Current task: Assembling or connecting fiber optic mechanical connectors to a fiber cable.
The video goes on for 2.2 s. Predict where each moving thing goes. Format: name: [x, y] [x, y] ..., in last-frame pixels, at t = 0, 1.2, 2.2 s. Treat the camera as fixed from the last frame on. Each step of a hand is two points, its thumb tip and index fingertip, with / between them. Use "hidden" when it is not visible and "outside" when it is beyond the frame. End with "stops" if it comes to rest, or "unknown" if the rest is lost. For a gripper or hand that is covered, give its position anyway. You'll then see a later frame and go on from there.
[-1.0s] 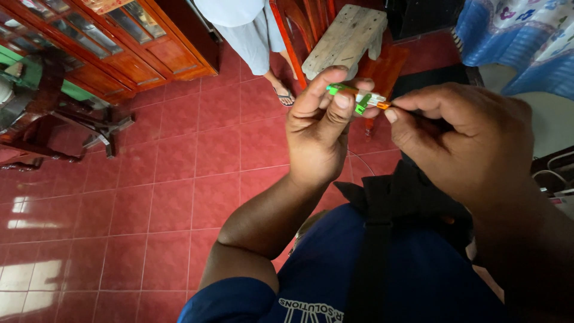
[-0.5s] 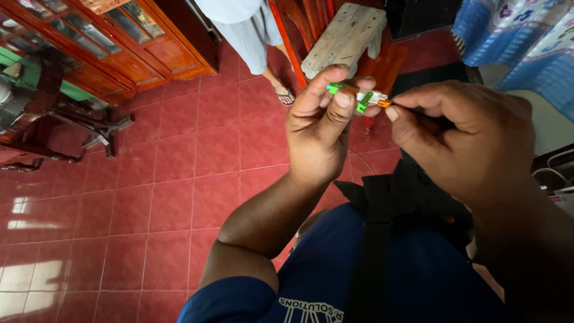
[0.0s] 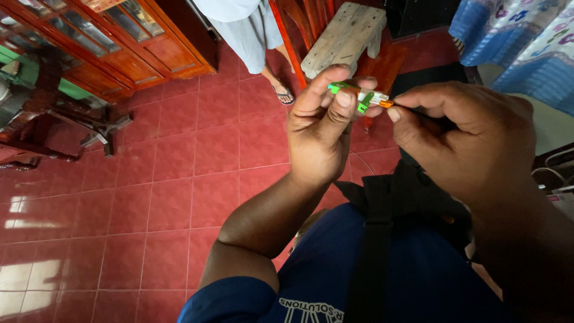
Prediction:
left hand: [344, 99]/[348, 79] [354, 110]/[355, 85] [349, 105]/[350, 64]

